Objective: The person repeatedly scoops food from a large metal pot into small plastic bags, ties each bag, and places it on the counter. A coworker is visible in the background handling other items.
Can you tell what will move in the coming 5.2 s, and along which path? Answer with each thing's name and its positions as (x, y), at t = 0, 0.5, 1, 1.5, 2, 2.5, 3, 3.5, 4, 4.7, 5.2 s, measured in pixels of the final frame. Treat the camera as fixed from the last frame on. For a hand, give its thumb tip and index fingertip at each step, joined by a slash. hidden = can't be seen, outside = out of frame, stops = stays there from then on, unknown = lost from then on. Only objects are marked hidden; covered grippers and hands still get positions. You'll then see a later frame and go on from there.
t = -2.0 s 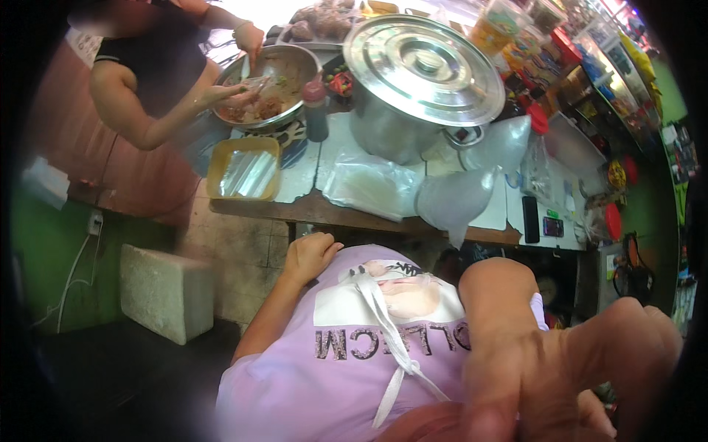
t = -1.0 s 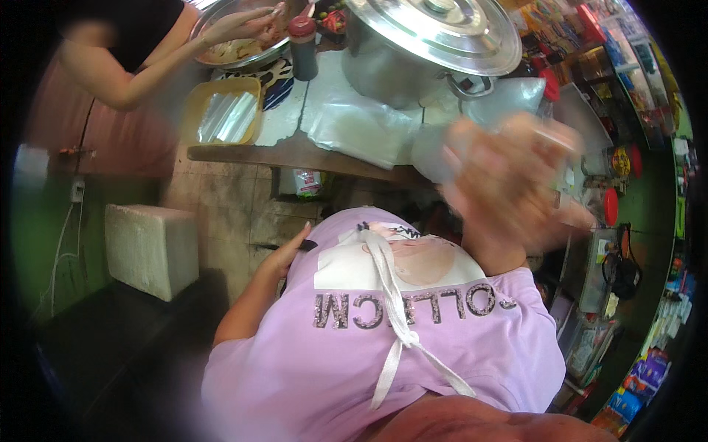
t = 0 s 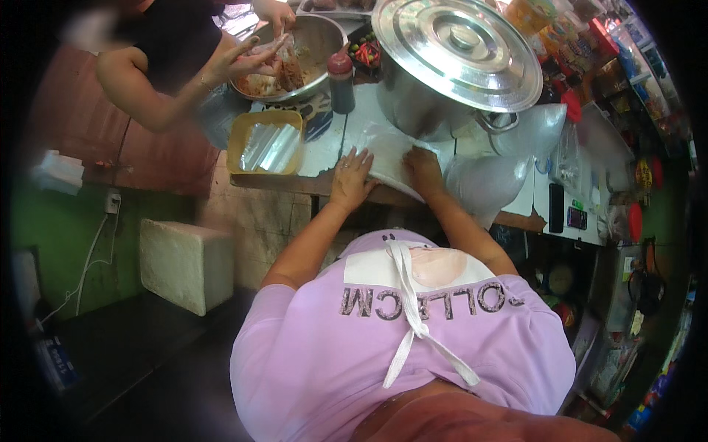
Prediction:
bunch of clear plastic bags: (392, 161) (394, 179) (518, 295) (443, 247) (425, 238) (494, 292) (475, 287) (444, 248) (382, 224) (643, 230) (482, 217)
clear plastic bag: hidden hidden hidden hidden hidden hidden hidden (414, 196) (420, 221) (508, 203) (477, 186)
left hand: (374, 182)/(370, 155) (369, 189)/(376, 158) (368, 177)/(371, 150) (372, 180)/(375, 161) (358, 176)/(354, 159) (362, 200)/(358, 183) (371, 189)/(372, 172) (338, 188)/(339, 179) (339, 165)/(342, 147) (449, 160)/(452, 167) (444, 167)/(435, 160)
right hand: (404, 166)/(404, 155) (386, 190)/(385, 185) (416, 188)/(416, 182) (399, 152)/(397, 121) (390, 172)/(390, 176) (455, 138)/(442, 143) (400, 197)/(400, 173) (424, 154)/(419, 155) (421, 166)/(409, 138) (546, 169)/(537, 168) (469, 179)/(469, 174)

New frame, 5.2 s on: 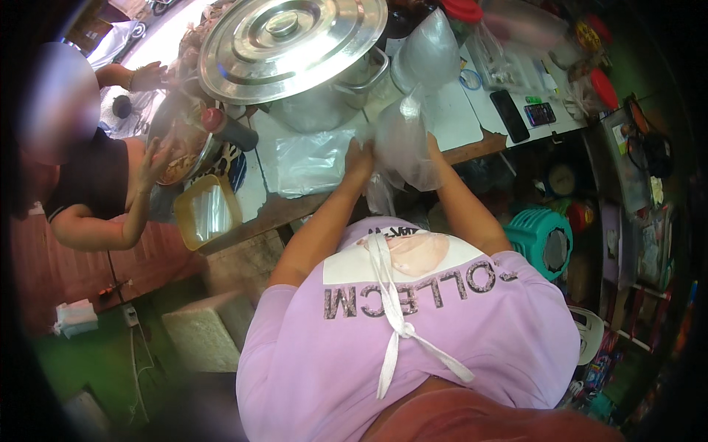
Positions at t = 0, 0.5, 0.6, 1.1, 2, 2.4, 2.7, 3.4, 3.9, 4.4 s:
bunch of clear plastic bags: (378, 190) (329, 196) (322, 193) (288, 219) (261, 269) (292, 248) (306, 236) (315, 252) (310, 260) (312, 252)
clear plastic bag: (406, 141) (390, 152) stops
clear plastic bag: hidden hidden hidden (316, 202) (322, 206) (309, 223) (328, 217) (334, 228) (331, 241) (335, 229)
left hand: (368, 141)/(360, 138) (303, 164)/(313, 153) (283, 169)/(294, 156) (243, 204)/(250, 192) (210, 271)/(219, 272) (288, 196)/(285, 195) (317, 187)/(318, 186) (319, 207)/(316, 202) (318, 213)/(312, 209) (314, 200)/(310, 200)
right hand: (404, 136)/(404, 130) (483, 123)/(483, 105) (423, 176)/(435, 121) (331, 170)/(329, 165) (323, 142)/(308, 129) (292, 198)/(264, 179) (332, 176)/(305, 158) (327, 187)/(323, 186) (318, 208)/(326, 200) (335, 197)/(346, 192)

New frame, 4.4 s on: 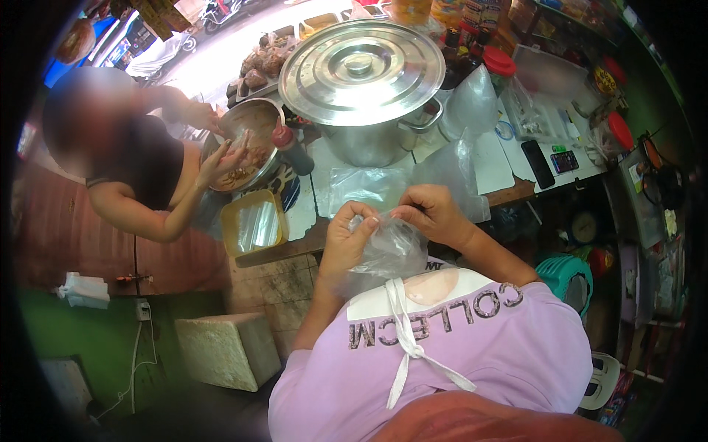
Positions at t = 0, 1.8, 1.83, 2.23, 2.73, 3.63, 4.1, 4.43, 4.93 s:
bunch of clear plastic bags: (367, 265) (426, 221) (426, 222) (419, 224) (399, 229) (342, 243) (359, 229) (344, 221) (350, 226)
clear plastic bag: (393, 245) (449, 177) (449, 176) (444, 172) stops
left hand: (376, 218)/(372, 218) (419, 178)/(418, 173) (419, 178)/(418, 172) (407, 183)/(406, 178) (369, 210)/(369, 205) (327, 238)/(310, 223) (347, 224)/(333, 207) (315, 213)/(300, 203) (320, 230)/(308, 223)
right hand: (395, 218)/(404, 215) (450, 177)/(448, 174) (452, 177)/(449, 174) (521, 129)/(519, 123) (240, 360)/(202, 348) (340, 225)/(341, 202) (371, 194)/(373, 191) (390, 171)/(387, 153) (388, 181)/(386, 180)

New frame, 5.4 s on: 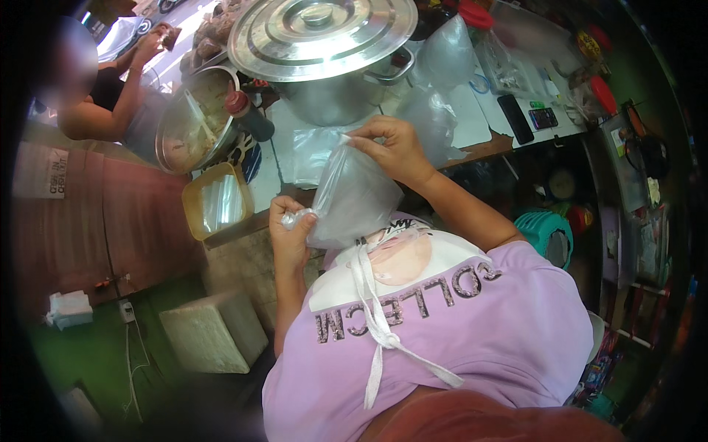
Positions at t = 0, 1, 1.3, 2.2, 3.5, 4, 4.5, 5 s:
bunch of clear plastic bags: (348, 201) (320, 193) (320, 196) (329, 209) (331, 227) (330, 227) (332, 222) (339, 215)
clear plastic bag: hidden hidden hidden (350, 181) (354, 210) (354, 206) (357, 202) (358, 200)
left hand: (312, 213)/(304, 210) (317, 206)/(307, 191) (323, 210)/(312, 192) (315, 219)/(306, 216) (334, 213)/(324, 212) (332, 205)/(325, 202) (327, 202)/(326, 197) (338, 196)/(329, 188)
right hand: (355, 140)/(348, 134) (354, 170)/(339, 151) (347, 172)/(347, 167) (368, 121)/(360, 132) (329, 188)/(333, 184) (340, 183)/(347, 181) (337, 195)/(350, 185) (338, 197)/(358, 187)

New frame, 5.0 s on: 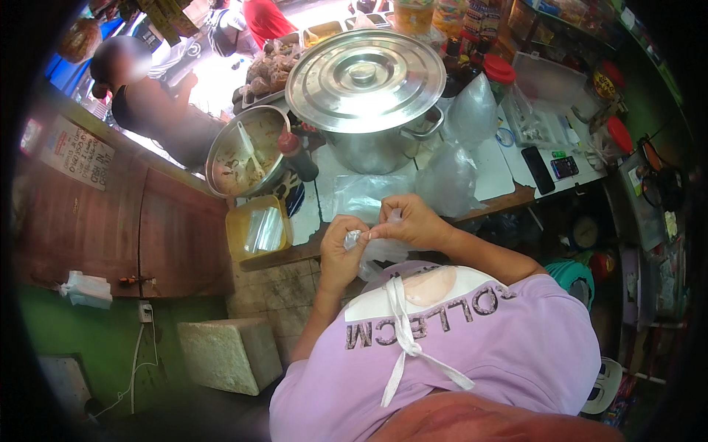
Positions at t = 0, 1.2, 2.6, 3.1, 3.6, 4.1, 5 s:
bunch of clear plastic bags: (372, 252) (370, 248) (431, 228) (434, 226) (410, 251) (387, 250) (374, 239)
clear plastic bag: (389, 241) (433, 219) (452, 177) (447, 168) stops
left hand: (372, 235)/(366, 227) (361, 212)/(365, 206) (422, 201)/(422, 188) (423, 204)/(420, 192) (405, 240)/(404, 217) (367, 233)/(365, 227) (345, 223)/(340, 215)
right hand: (372, 236)/(390, 229) (488, 181)/(474, 189) (479, 167)/(475, 141) (436, 205)/(452, 185) (426, 251)/(429, 221) (414, 215)/(414, 218) (404, 211)/(405, 208)

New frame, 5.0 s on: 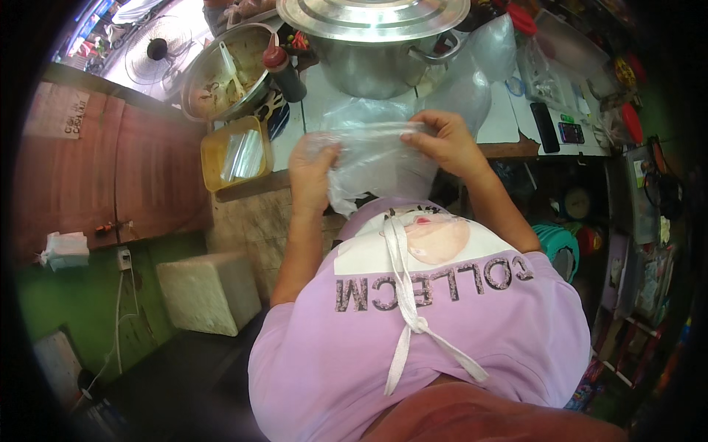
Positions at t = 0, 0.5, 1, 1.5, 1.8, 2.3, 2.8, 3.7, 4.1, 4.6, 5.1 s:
bunch of clear plastic bags: (367, 166) (349, 175) (298, 211) (393, 185) (391, 184) (431, 144) (421, 154) (418, 167) (378, 154) (359, 142) (368, 145)
clear plastic bag: hidden (380, 159) (407, 196) (463, 212) (509, 154) (478, 116) (459, 116) (459, 101) stops
left hand: (334, 146)/(329, 137) (310, 153)/(305, 144) (235, 175)/(254, 156) (394, 138)/(393, 134) (375, 142)/(374, 134) (428, 98)/(431, 95) (416, 113)/(416, 108) (421, 152)/(421, 136) (364, 152)/(361, 149) (334, 145)/(336, 137) (349, 148)/(344, 133)
right hand: (405, 138)/(406, 135) (396, 150)/(391, 141) (420, 137)/(410, 135) (405, 147)/(399, 120) (486, 122)/(475, 127) (461, 99)/(453, 100) (456, 112)/(457, 110) (419, 172)/(420, 157) (403, 121)/(400, 129) (390, 114)/(389, 113) (405, 105)/(399, 112)

